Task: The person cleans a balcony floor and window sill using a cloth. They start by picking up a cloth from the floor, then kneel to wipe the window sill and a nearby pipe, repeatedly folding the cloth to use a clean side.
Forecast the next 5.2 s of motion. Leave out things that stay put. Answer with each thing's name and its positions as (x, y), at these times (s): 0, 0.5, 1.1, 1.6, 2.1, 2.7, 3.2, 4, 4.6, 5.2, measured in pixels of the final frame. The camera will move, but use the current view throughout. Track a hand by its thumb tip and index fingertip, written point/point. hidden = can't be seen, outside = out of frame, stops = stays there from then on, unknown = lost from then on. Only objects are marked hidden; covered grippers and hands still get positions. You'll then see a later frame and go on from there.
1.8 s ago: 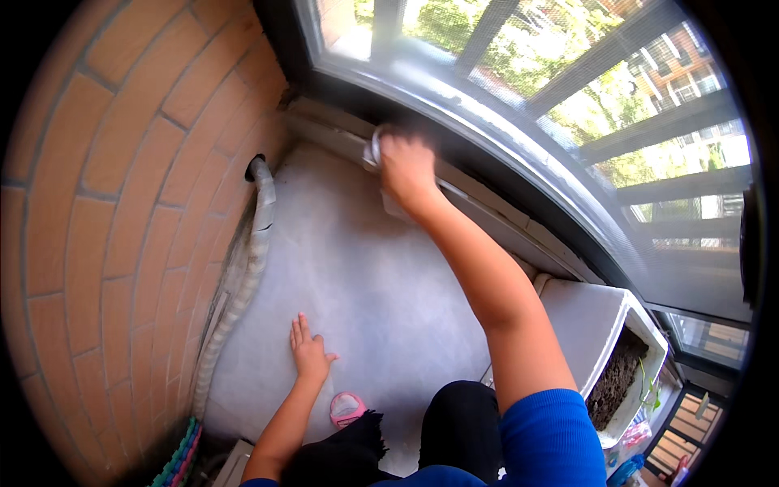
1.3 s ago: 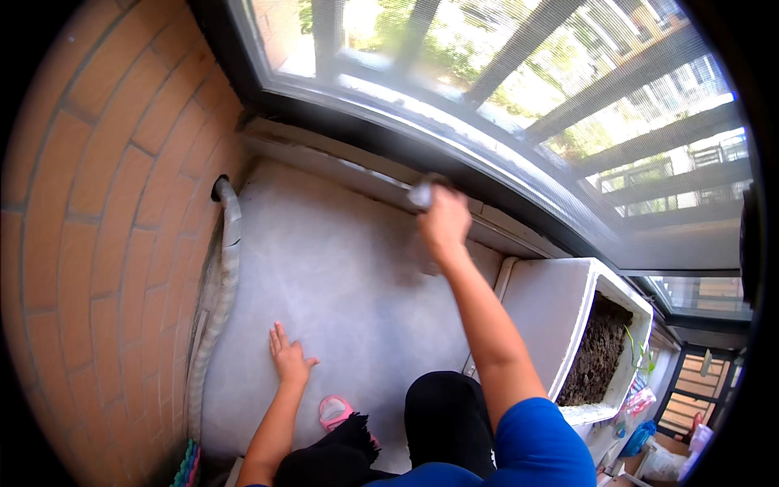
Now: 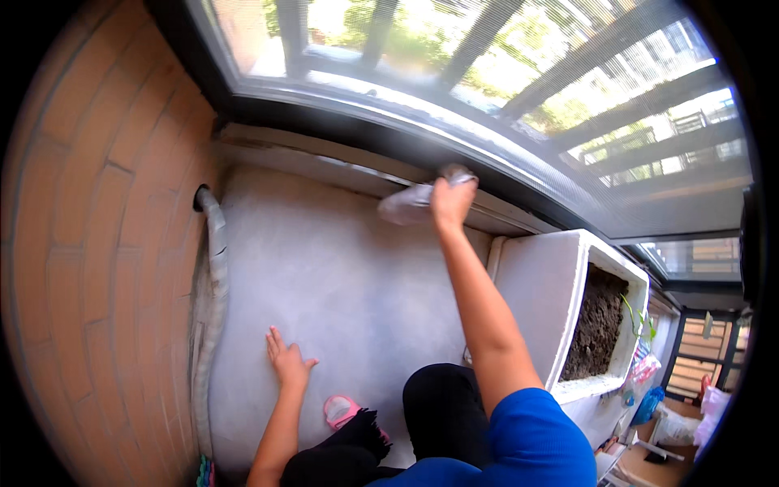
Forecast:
grey cleaning cloth: (420, 200) (295, 164) (287, 107) (252, 126) (256, 120) (461, 176) (509, 212) (433, 197) (450, 197) (372, 298)
left hand: (315, 361)/(297, 353) (320, 360)/(302, 353) (325, 360)/(308, 355) (322, 360)/(306, 354) (321, 361)/(304, 355) (311, 360)/(295, 357) (304, 356)/(289, 353) (307, 360)/(291, 357) (310, 360)/(294, 357) (303, 350)/(299, 348)
right hand: (442, 177)/(461, 174) (313, 138)/(348, 133) (230, 127)/(225, 116) (258, 132)/(252, 115) (261, 126)/(262, 103) (465, 181)/(472, 163) (514, 214)/(528, 198) (470, 176)/(474, 173) (467, 190)/(468, 184) (380, 275)/(391, 261)

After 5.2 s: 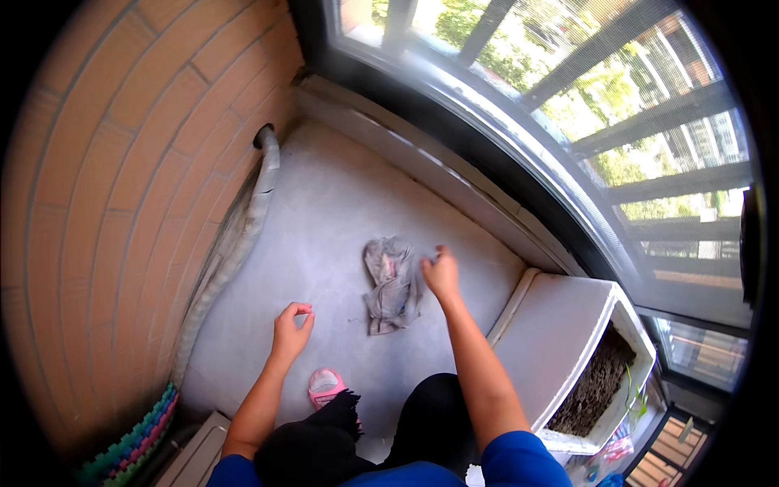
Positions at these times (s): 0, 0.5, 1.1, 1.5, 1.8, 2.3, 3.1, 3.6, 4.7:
grey cleaning cloth: (389, 285) (390, 246) (317, 317) (361, 223) (362, 217) (322, 299) (238, 401) (245, 401) (265, 362)
left hand: (307, 315)/(304, 312) (240, 290)/(233, 281) (287, 347)/(285, 344) (283, 359)/(282, 355) (280, 345)/(284, 341) (322, 354)/(322, 341) (251, 404)/(228, 408) (248, 399)/(238, 405) (272, 369)/(258, 372)
right hand: (405, 265)/(419, 255) (395, 256)/(405, 237) (301, 331)/(283, 320) (369, 238)/(363, 210) (373, 232)/(370, 200) (344, 305)/(330, 284) (381, 293)/(375, 290) (379, 314)/(375, 312) (392, 339)/(387, 336)

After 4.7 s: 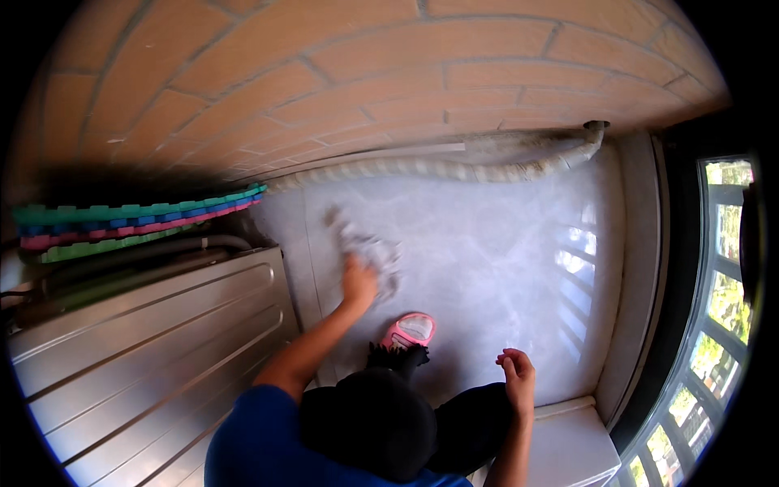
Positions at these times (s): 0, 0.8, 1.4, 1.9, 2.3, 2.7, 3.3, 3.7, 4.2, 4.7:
grey cleaning cloth: (370, 256) (311, 247) (285, 218) (525, 279) (284, 202) (337, 191) (291, 200) (409, 183) (536, 204) (492, 278)
left hand: (371, 268)/(354, 255) (315, 257)/(291, 251) (288, 208)/(276, 213) (508, 283)/(513, 257) (284, 201)/(266, 202) (339, 184)/(319, 172) (287, 199)/(268, 191) (408, 183)/(386, 156) (538, 194)/(523, 163) (490, 266)/(492, 265)
right hand: (506, 357)/(503, 350) (506, 360)/(504, 352) (502, 364)/(502, 356) (507, 373)/(508, 363) (512, 359)/(511, 349) (493, 359)/(494, 349) (495, 366)/(495, 357) (494, 369)/(495, 358) (508, 349)/(508, 339) (519, 314)/(529, 302)

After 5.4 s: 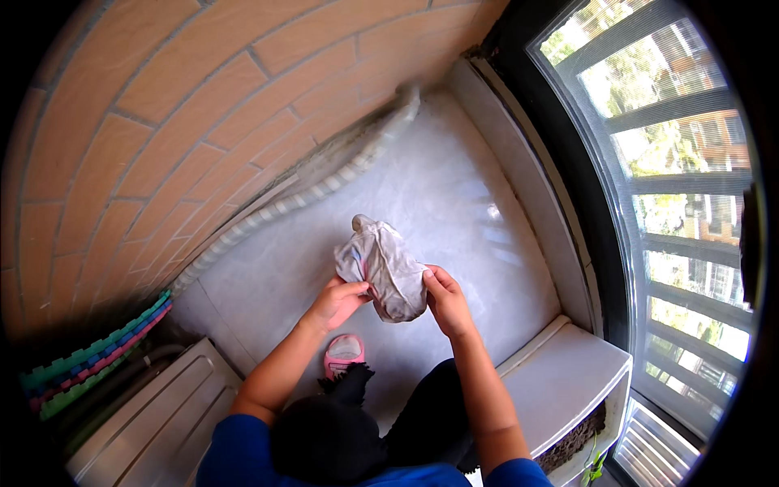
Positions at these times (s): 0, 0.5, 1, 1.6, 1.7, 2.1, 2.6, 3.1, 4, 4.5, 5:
grey cleaning cloth: (385, 268) (392, 258) (332, 308) (331, 288) (332, 285) (367, 275) (271, 202) (314, 201) (333, 246) (349, 233) (332, 241)
white tape-wrapped pipe: (314, 192) (314, 192) (314, 192) (314, 192) (314, 192) (317, 203) (306, 211) (295, 212) (297, 205) stops
left hand: (366, 282)/(374, 259) (356, 293)/(343, 268) (331, 320)/(340, 295) (238, 242)/(261, 245) (242, 225)/(269, 235) (256, 215)/(272, 222) (256, 231)/(261, 230) (263, 241)/(267, 222) (259, 243)/(263, 225) (269, 228)/(278, 213) (264, 239)/(272, 219)
right hand: (420, 274)/(412, 269) (389, 292)/(404, 275) (346, 333)/(362, 261) (328, 296)/(333, 262) (329, 293)/(336, 259) (359, 278)/(378, 245) (265, 216)/(254, 211) (297, 206)/(293, 202) (345, 259)/(320, 245) (356, 252)/(335, 232) (305, 256)/(294, 242)

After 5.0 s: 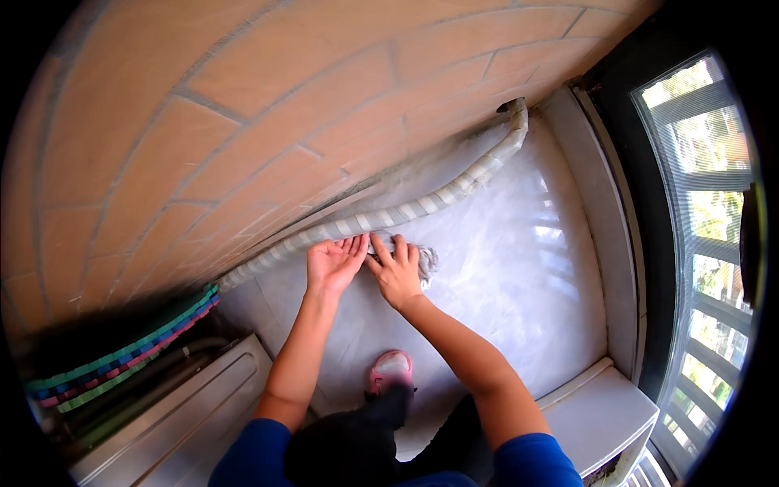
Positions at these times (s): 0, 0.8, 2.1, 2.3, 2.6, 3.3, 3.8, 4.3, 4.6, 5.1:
grey cleaning cloth: (411, 258) (389, 259) (389, 259) (389, 259) (389, 259) (389, 259) (389, 259) (379, 250) (383, 252) (371, 254)
white tape-wrapped pipe: (387, 217) (357, 225) (357, 225) (357, 225) (357, 225) (357, 225) (357, 225) (357, 225) (366, 221) (377, 218)
long thin plastic strip: (310, 217) (307, 221) (249, 276) (217, 292) (215, 293) (191, 290) (209, 278) (229, 264) stops
left hand: (338, 246)/(347, 224) (333, 277)/(330, 268) (222, 291)/(225, 284) (205, 308)/(201, 299) (226, 315)/(207, 304) (232, 268)/(226, 267) (257, 257)/(253, 252) (310, 267)/(314, 259) (311, 251)/(312, 244) (305, 263)/(308, 242)
right hand: (378, 268)/(369, 252) (392, 182)/(389, 181) (336, 261)/(332, 244) (273, 285)/(265, 270) (263, 284)/(254, 266) (343, 303)/(332, 285) (401, 309)/(394, 300) (392, 263)/(389, 237) (377, 266)/(359, 240) (335, 269)/(325, 252)

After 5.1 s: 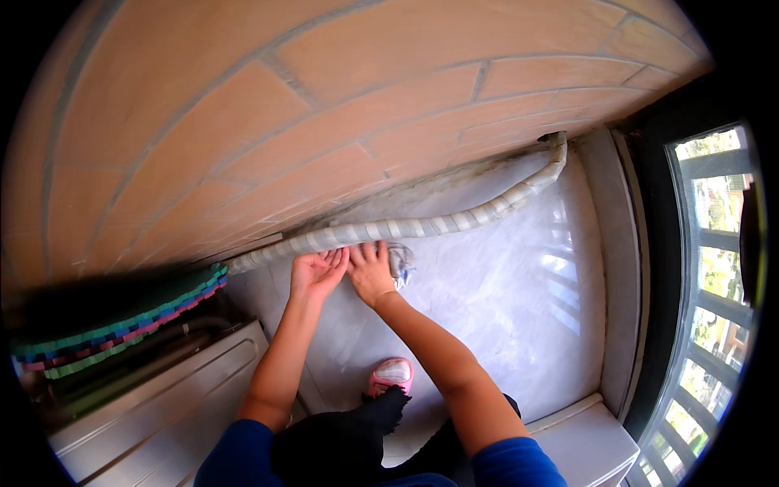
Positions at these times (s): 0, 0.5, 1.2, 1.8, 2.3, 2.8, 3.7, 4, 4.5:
grey cleaning cloth: (389, 259) (403, 223) (450, 236) (525, 214) (559, 285) (522, 311) (478, 338) (459, 339) (474, 345)
white tape-wrapped pipe: (408, 228) (412, 229) (425, 227) (424, 227) (439, 228) stops
left hand: (323, 259)/(328, 238) (319, 263)/(326, 243) (324, 265)/(326, 242) (322, 257)/(326, 238) (369, 273)/(371, 258) (498, 360)/(504, 320) (454, 330)/(465, 323) (446, 307)/(450, 296) (459, 339)/(469, 315)
right hand: (351, 269)/(343, 250) (393, 228)/(381, 212) (434, 247)/(427, 229) (508, 214)/(505, 194) (579, 271)/(563, 260) (538, 299)/(527, 287) (503, 312)/(497, 297) (499, 325)/(460, 320) (462, 344)/(467, 322)

